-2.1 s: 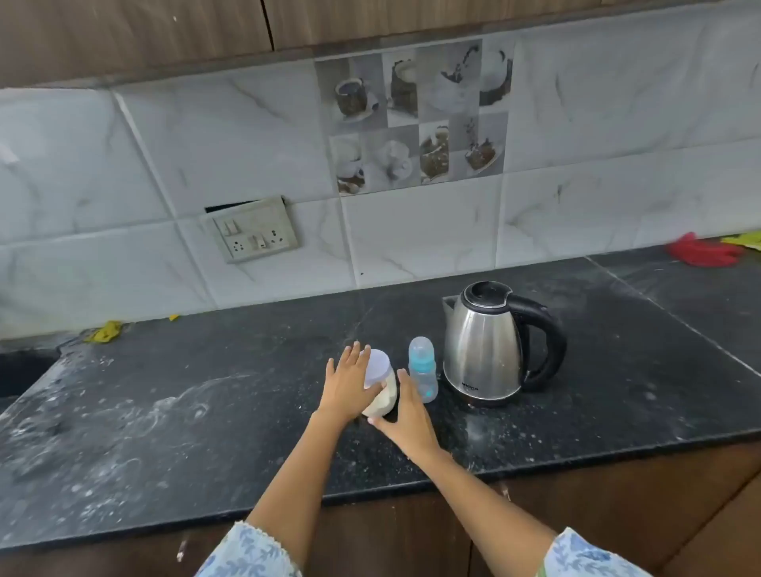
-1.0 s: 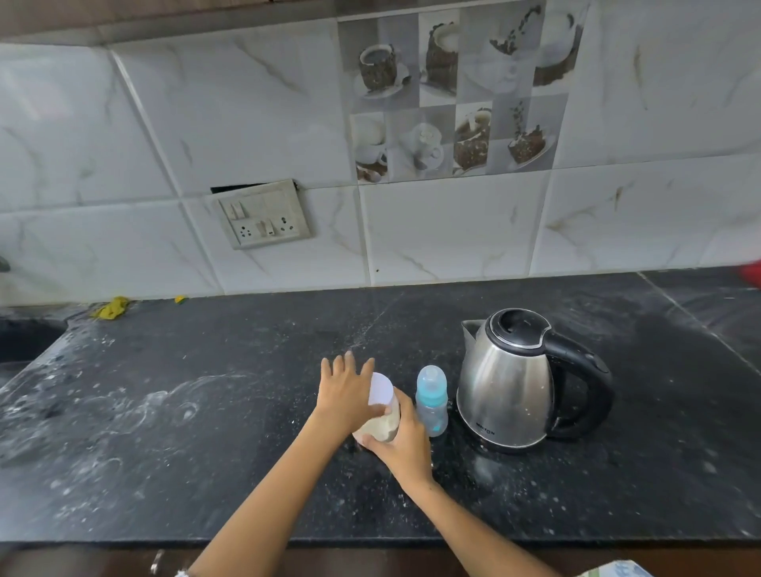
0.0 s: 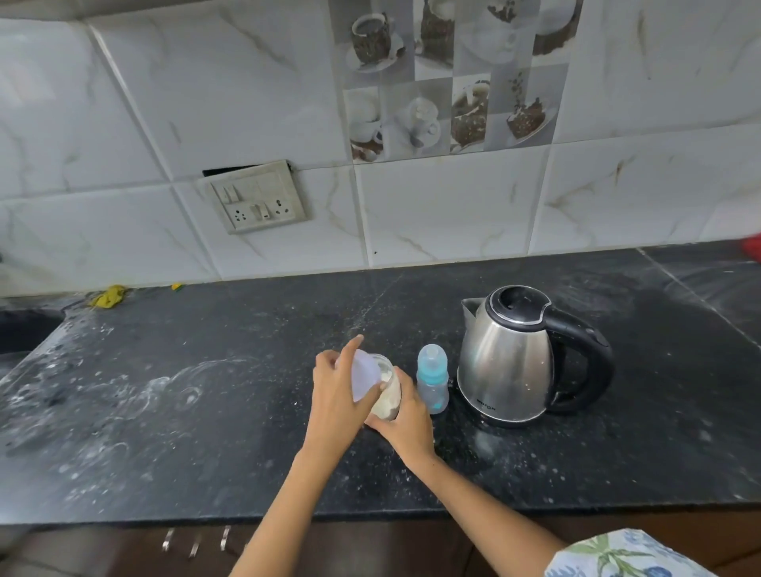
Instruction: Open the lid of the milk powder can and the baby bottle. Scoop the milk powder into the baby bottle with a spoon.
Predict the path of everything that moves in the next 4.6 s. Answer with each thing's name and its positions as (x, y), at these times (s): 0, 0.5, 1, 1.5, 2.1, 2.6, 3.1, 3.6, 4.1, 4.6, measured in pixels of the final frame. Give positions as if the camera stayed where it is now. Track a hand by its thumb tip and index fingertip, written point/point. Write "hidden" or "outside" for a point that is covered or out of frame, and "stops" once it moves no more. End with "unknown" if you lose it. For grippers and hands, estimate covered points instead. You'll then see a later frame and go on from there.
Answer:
round lavender jar lid: (361, 374) (344, 456) stops
blue bottle cap with clear dome: (433, 364) (433, 364) (433, 364) (427, 364) (428, 378) (436, 380) (429, 394) (433, 464) stops
left hand: (381, 386)/(359, 348) (359, 478)/(329, 450) (423, 400)/(415, 355) (426, 385)/(434, 352) (421, 395)/(441, 366) (430, 392)/(443, 359) (436, 409)/(432, 379) (452, 481)/(444, 427) (405, 407)/(357, 374) (401, 401)/(371, 363)
right hand: (362, 418)/(392, 371) (408, 424)/(411, 414) (420, 410)/(447, 379) (417, 399)/(434, 375) (409, 406)/(432, 386) (410, 409)/(437, 395) (421, 418)/(445, 389) (468, 433)/(467, 428) (406, 383)/(403, 373) (394, 365)/(384, 358)

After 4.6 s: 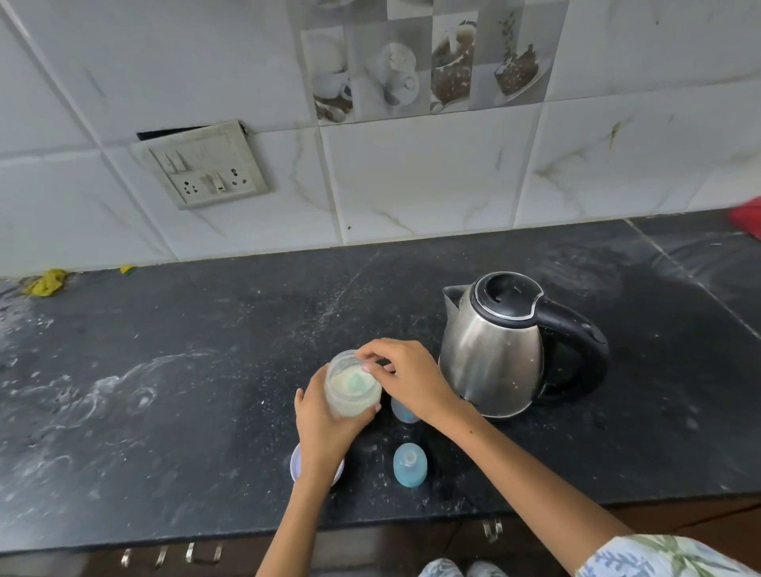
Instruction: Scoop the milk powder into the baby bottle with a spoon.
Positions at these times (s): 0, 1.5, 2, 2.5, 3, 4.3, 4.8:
clear baby bottle: (404, 408) (404, 408) (404, 408) (404, 408) (408, 395) (411, 386) (412, 381)
small mint measuring scoop: (358, 381) (366, 382) (366, 377) (374, 361) (426, 368) stops
left hand: (377, 402)/(343, 362) (370, 415)/(332, 364) (369, 411)/(334, 363) (367, 406)/(311, 365) (432, 407)/(382, 355) (427, 401)/(412, 364) (426, 398)/(415, 359)
right hand: (368, 365)/(356, 357) (376, 380)/(377, 373) (378, 378)/(376, 371) (394, 367)/(393, 361) (447, 380)/(449, 375) (444, 386)/(435, 377) (456, 382)/(443, 382)

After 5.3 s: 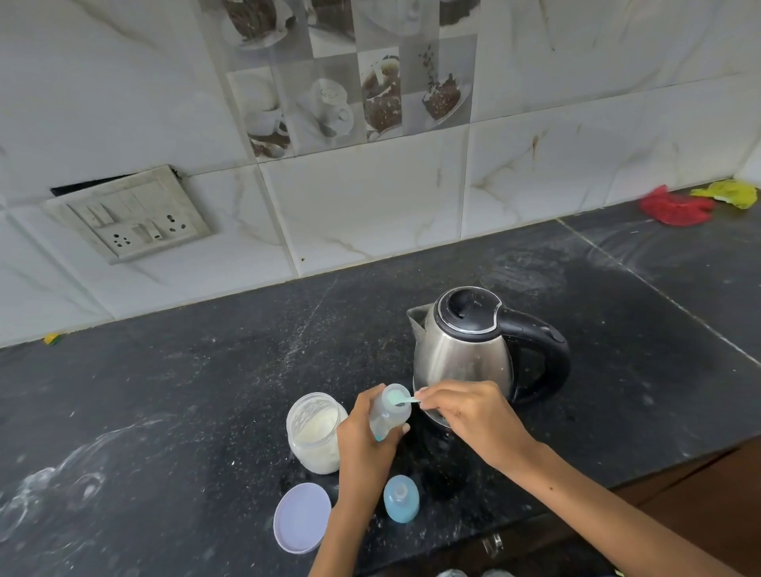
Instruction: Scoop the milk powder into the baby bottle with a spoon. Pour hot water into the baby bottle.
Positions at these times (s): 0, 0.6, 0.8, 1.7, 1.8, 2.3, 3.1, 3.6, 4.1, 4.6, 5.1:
clear baby bottle: (389, 413) (387, 418) (389, 420) (386, 443) (386, 443) (386, 443) (406, 419) (406, 403) stops
small mint measuring scoop: (403, 400) (401, 404) (402, 404) (324, 402) (319, 411) (325, 424) stops
steel kettle with black handle: (466, 355) (466, 355) (466, 355) (466, 355) (466, 355) (466, 355) (473, 359) (520, 351) (520, 358) (520, 356) (516, 349)
left hand: (407, 427)/(389, 389) (407, 428)/(386, 396) (408, 430)/(387, 398) (357, 481)/(336, 457) (352, 489)/(330, 464) (406, 459)/(371, 416) (417, 422)/(389, 397) (422, 415)/(394, 388) (421, 416)/(395, 378) (423, 418)/(399, 379) (426, 418)/(402, 379)
right hand: (433, 407)/(422, 402) (432, 409)/(422, 404) (428, 405)/(419, 404) (340, 403)/(345, 397) (326, 410)/(331, 404) (431, 410)/(432, 401) (509, 352)/(512, 309) (511, 316)/(510, 271) (476, 323)/(463, 283) (458, 326)/(443, 285) (447, 324)/(431, 283)

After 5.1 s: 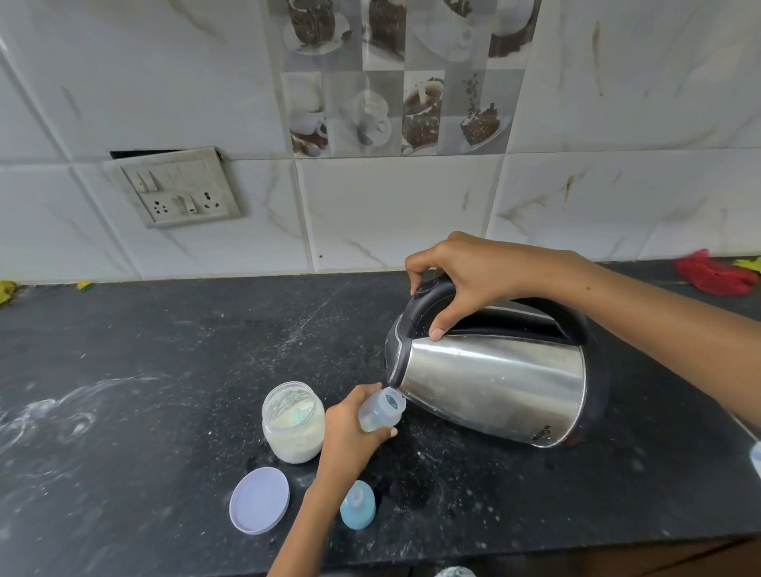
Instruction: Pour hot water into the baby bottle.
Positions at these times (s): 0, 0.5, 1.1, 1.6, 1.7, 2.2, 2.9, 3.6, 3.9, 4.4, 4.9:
clear baby bottle: (379, 412) (380, 413) (378, 417) (380, 419) (380, 420) (381, 423) (381, 426) (380, 429) (375, 417) (362, 411) (362, 417)
steel kettle with black handle: (491, 377) (482, 373) (482, 372) (483, 368) (483, 368) (484, 367) (484, 363) (482, 371) (475, 386) (451, 381) (446, 388)
left hand: (396, 429)/(382, 387) (398, 431)/(384, 390) (398, 434)/(382, 395) (397, 434)/(384, 395) (397, 434)/(384, 395) (398, 440)/(385, 398) (398, 442)/(382, 399) (398, 439)/(380, 400) (391, 424)/(371, 388) (377, 418)/(354, 382) (377, 426)/(354, 385)
right hand: (425, 337)/(419, 296) (413, 339)/(404, 297) (408, 339)/(398, 299) (408, 339)/(396, 298) (408, 338)/(395, 298) (408, 337)/(396, 298) (403, 338)/(389, 299) (410, 338)/(398, 297) (452, 336)/(449, 293) (499, 372)/(517, 345) (499, 385)/(518, 359)

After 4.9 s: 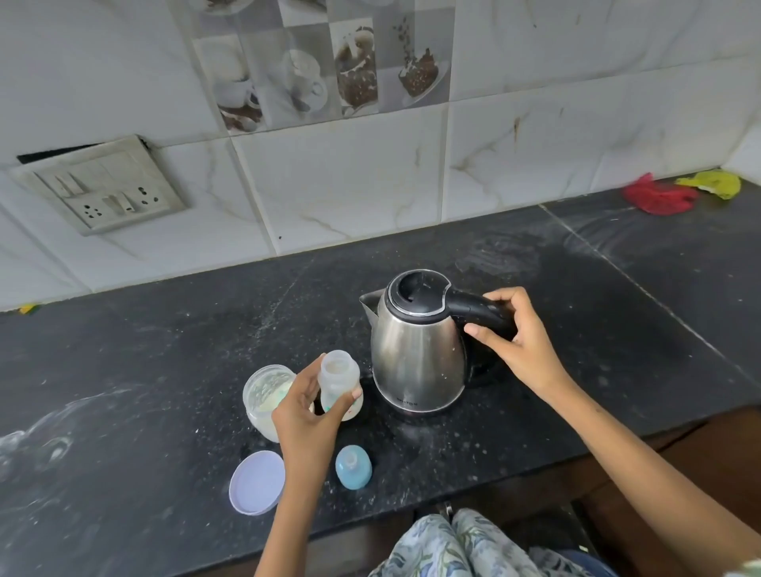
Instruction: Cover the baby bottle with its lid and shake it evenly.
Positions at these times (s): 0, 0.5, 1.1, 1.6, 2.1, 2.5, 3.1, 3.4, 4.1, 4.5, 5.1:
clear baby bottle: (340, 385) (317, 410) (350, 431) (358, 430) (334, 426) (332, 426) (318, 420) (319, 422) (315, 421) (317, 425) (331, 410)
blue bottle cap with clear dome: (353, 466) (353, 466) (403, 436) (384, 397) (346, 387) (341, 369) (339, 366) (333, 366) (337, 363) (333, 366) (314, 344)
left hand: (358, 391)/(329, 357) (334, 420)/(309, 383) (372, 438)/(342, 401) (384, 442)/(358, 399) (365, 425)/(345, 380) (358, 423)/(344, 377) (356, 412)/(336, 373) (353, 408)/(331, 370) (353, 404)/(330, 374) (354, 406)/(332, 378) (327, 393)/(336, 367)
right hand: (468, 332)/(483, 304) (353, 470)/(358, 428) (394, 439)/(409, 409) (384, 403)/(387, 368) (343, 412)/(324, 372) (346, 397)/(332, 336) (314, 401)/(339, 345) (338, 402)/(335, 328) (328, 400)/(339, 335) (331, 398)/(342, 340) (330, 415)/(345, 375)

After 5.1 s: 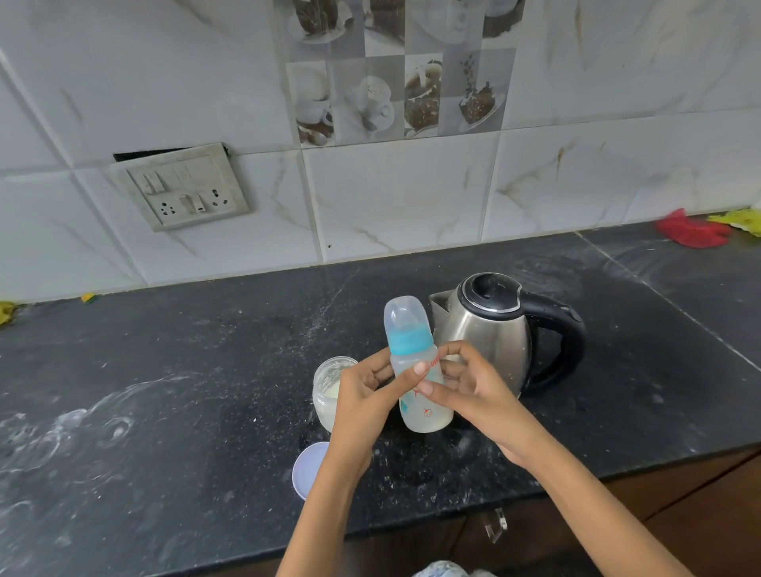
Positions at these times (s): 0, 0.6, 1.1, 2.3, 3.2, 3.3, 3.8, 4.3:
clear baby bottle: (422, 390) (431, 397) (431, 413) (435, 384) (425, 397) (426, 403) (475, 381) (514, 415)
blue bottle cap with clear dome: (408, 326) (417, 321) (421, 341) (434, 316) (440, 329) (440, 336) (516, 334) (544, 357)
left hand: (424, 370)/(428, 349) (414, 343)/(414, 320) (429, 358)/(421, 313) (446, 391)/(445, 374) (433, 389)/(442, 382) (435, 391)/(443, 394) (412, 435)/(411, 411) (425, 480)/(402, 441)
right hand: (423, 394)/(428, 361) (430, 388)/(425, 358) (423, 411)/(434, 369) (431, 365)/(438, 337) (433, 371)/(439, 302) (432, 386)/(439, 316) (495, 377)/(501, 319) (538, 406)/(533, 333)

